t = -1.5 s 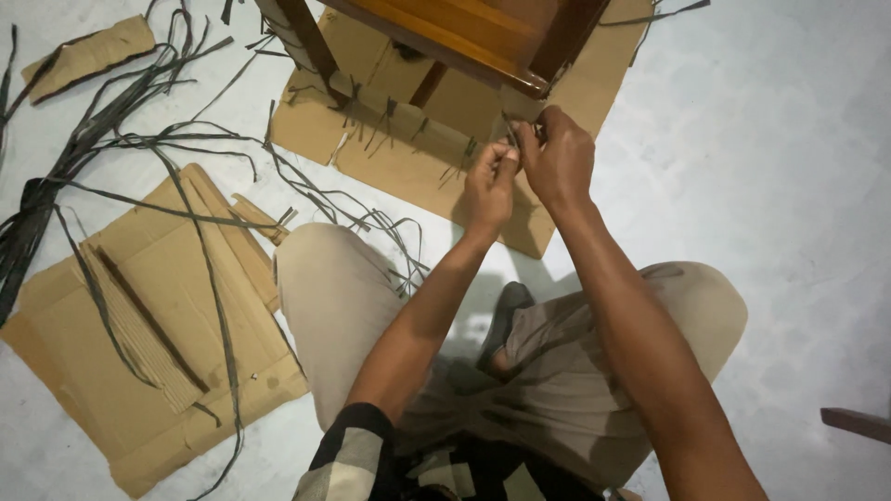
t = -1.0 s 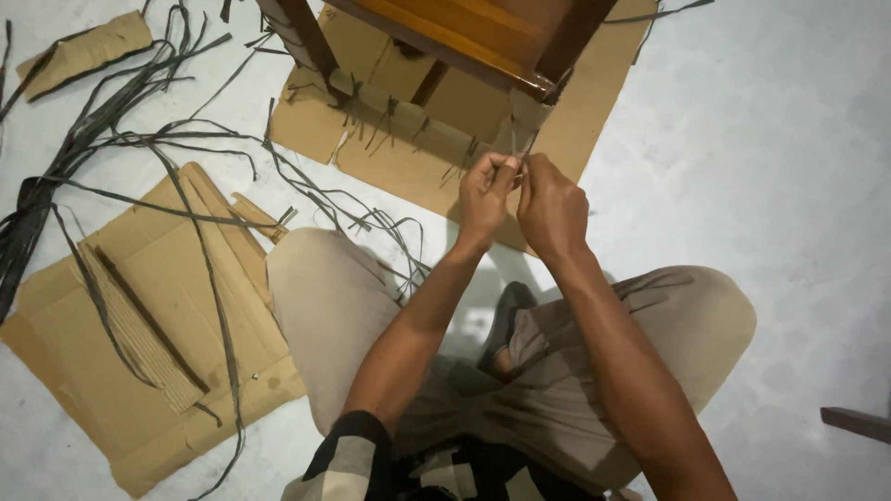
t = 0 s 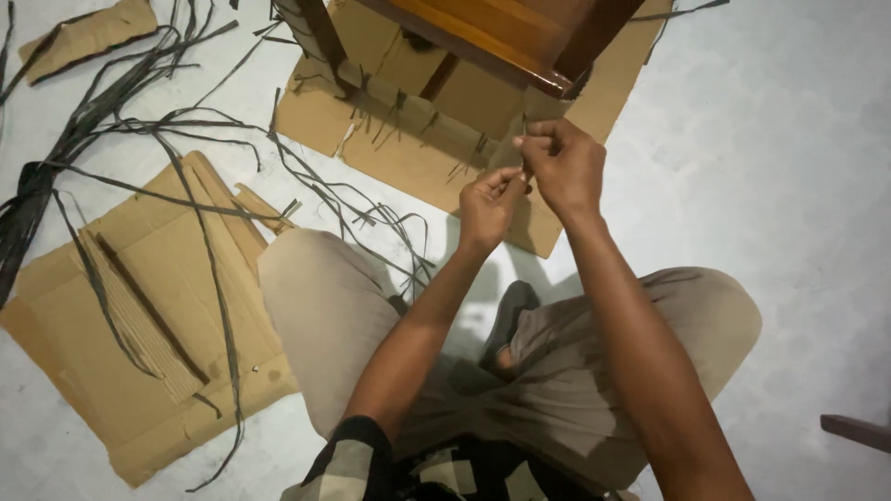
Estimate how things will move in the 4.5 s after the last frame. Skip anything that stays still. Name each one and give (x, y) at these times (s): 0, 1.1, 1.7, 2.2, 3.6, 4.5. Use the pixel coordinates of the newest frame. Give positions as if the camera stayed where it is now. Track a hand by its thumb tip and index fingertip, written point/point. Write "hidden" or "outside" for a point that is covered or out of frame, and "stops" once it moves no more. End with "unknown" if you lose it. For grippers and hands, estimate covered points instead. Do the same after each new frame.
left hand: (521, 178)/(526, 174) (532, 143)/(534, 148) (524, 150)/(524, 155) (522, 175)/(525, 172) (526, 156)/(534, 151) (469, 129)/(473, 147)
right hand: (526, 141)/(533, 135) (530, 183)/(529, 179) (561, 180)/(555, 171) (557, 164)/(549, 154) (537, 160)/(537, 169) (557, 145)/(561, 139)

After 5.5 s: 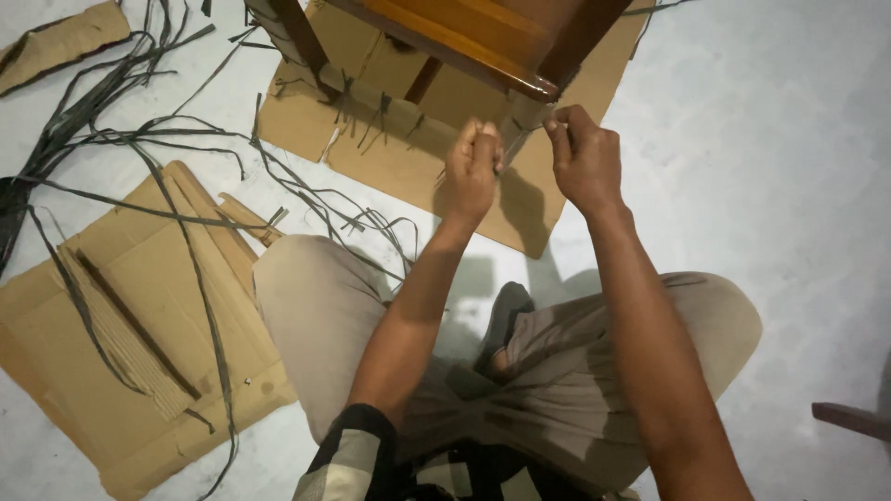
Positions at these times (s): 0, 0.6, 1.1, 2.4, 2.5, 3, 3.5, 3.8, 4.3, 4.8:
black plastic tying string: (523, 129) (514, 132) (504, 130) (514, 119) (513, 119) (521, 124) (520, 125) (530, 130) (525, 132) (516, 135)
small metal cutter: (498, 164) (492, 171) hidden hidden (440, 175) hidden hidden hidden hidden hidden
left hand: (492, 129)/(491, 151) (481, 132)/(488, 147) (439, 105)/(446, 101) (512, 138)/(513, 141) (513, 138)/(514, 141) (511, 129)/(516, 139) (512, 137)/(513, 141) (508, 139)/(509, 145) (509, 145)/(506, 143) (500, 132)/(498, 135)
right hand: (555, 123)/(552, 124) (526, 147)/(516, 137) (514, 145)/(512, 139) (518, 149)/(514, 148) (517, 149)/(515, 148) (526, 141)/(520, 140) (529, 145)/(524, 140) (519, 150)/(515, 140) (513, 155)/(508, 143) (517, 155)/(514, 152)

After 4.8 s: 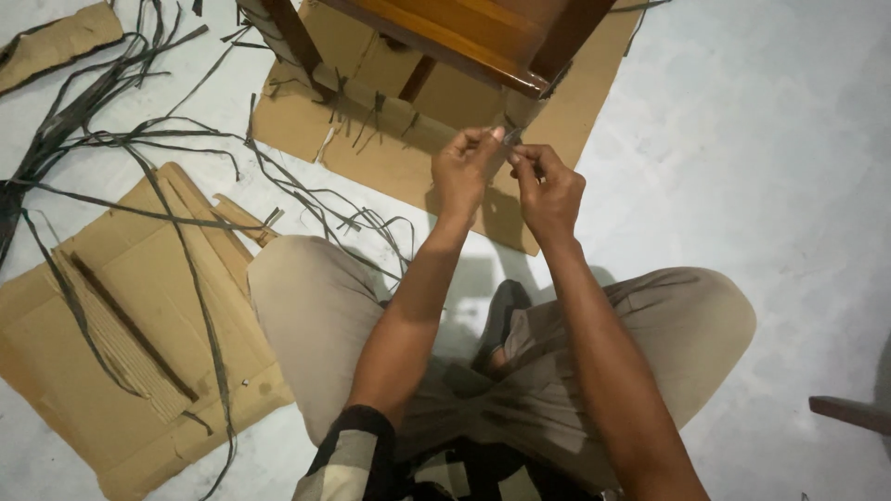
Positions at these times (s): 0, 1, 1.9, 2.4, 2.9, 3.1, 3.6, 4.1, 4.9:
black plastic tying string: (512, 136) (534, 131) (501, 129) stops
black plastic tying string: hidden hidden hidden (417, 232) (436, 195) (462, 194) (459, 198) (474, 195) (559, 163)
left hand: (498, 134)/(496, 136) (533, 128)/(534, 121) (411, 175)/(409, 169) (417, 262)/(415, 264) (463, 237)/(458, 238) (469, 247)/(466, 247) (465, 192)/(462, 192) (478, 198)/(473, 197) (480, 107)/(479, 105)
right hand: (515, 157)/(511, 154) (513, 172)/(507, 174) (481, 235)/(480, 234) (459, 256)/(458, 249) (463, 206)/(460, 205) (473, 200)/(472, 204) (471, 214)/(471, 216) (488, 204)/(485, 204) (548, 94)/(551, 108)

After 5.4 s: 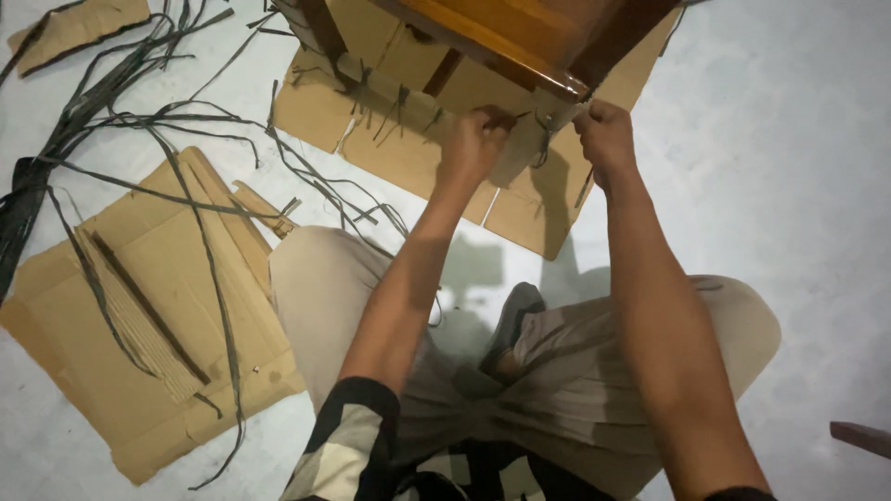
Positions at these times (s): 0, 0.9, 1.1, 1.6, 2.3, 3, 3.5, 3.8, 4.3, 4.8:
black plastic tying string: (557, 117) (556, 129) (561, 127) (547, 142) (552, 135) (517, 156) stops
left hand: (510, 128)/(504, 131) (504, 151)/(502, 149) (501, 153)/(500, 151) (499, 161)/(499, 156) (496, 163)/(499, 158) (511, 164)/(509, 162) (514, 172)/(511, 168) (519, 178)/(517, 170) (498, 175)/(506, 161) (507, 162)/(509, 163)
right hand: (578, 117)/(579, 128) (561, 147)/(556, 152) (568, 140)/(561, 143) (552, 157)/(544, 166) (559, 154)/(553, 158) (517, 175)/(515, 180) (520, 182)/(520, 181) (515, 156)/(525, 161) (521, 165)/(520, 162) (518, 166)/(518, 163)

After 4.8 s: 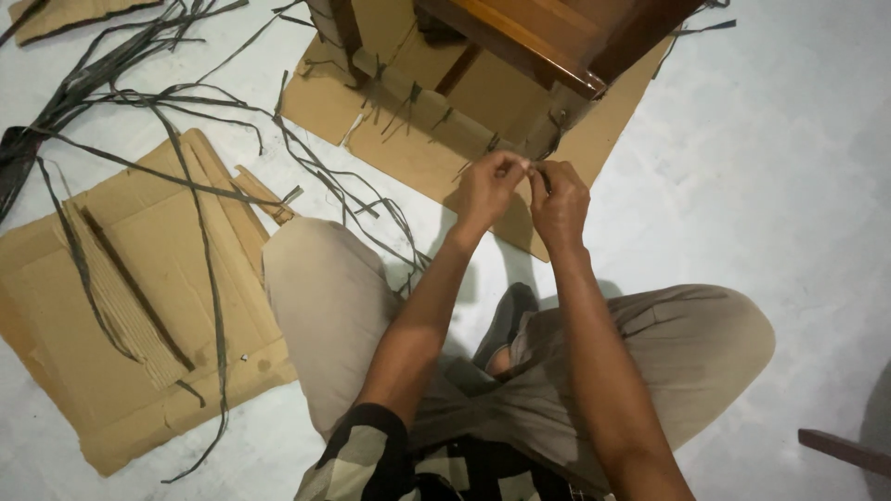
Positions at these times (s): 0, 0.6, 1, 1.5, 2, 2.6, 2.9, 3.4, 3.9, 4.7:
left hand: (524, 166)/(525, 167) (521, 162)/(521, 166) (521, 164)/(526, 158) (518, 163)/(517, 161) (507, 160)/(507, 158) (502, 159)/(503, 158) (526, 175)/(528, 174) (526, 181)/(529, 175) (519, 182)/(530, 174) (526, 154)/(526, 161)
right hand: (534, 170)/(535, 168) (536, 169)/(544, 163) (536, 169)/(535, 169) (546, 172)/(549, 164) (562, 159)/(568, 162) (568, 162)/(571, 168) (538, 186)/(535, 187) (536, 167)/(536, 168) (541, 170)/(535, 161) (534, 165)/(534, 161)

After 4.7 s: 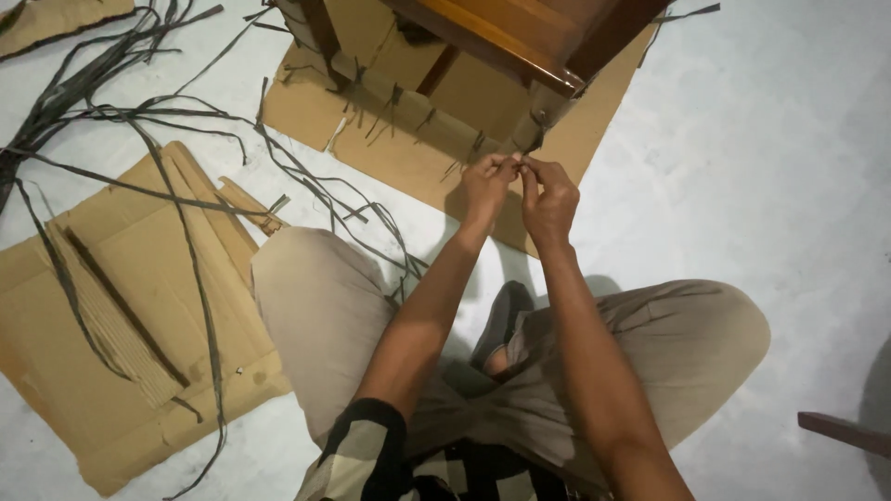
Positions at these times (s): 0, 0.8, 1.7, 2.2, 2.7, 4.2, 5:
right hand: (524, 167)/(523, 162) (528, 168)/(527, 163) (529, 167)/(530, 165) (529, 168)/(531, 163) (530, 172)/(527, 167) (540, 171)/(548, 167) (544, 175)/(552, 174)

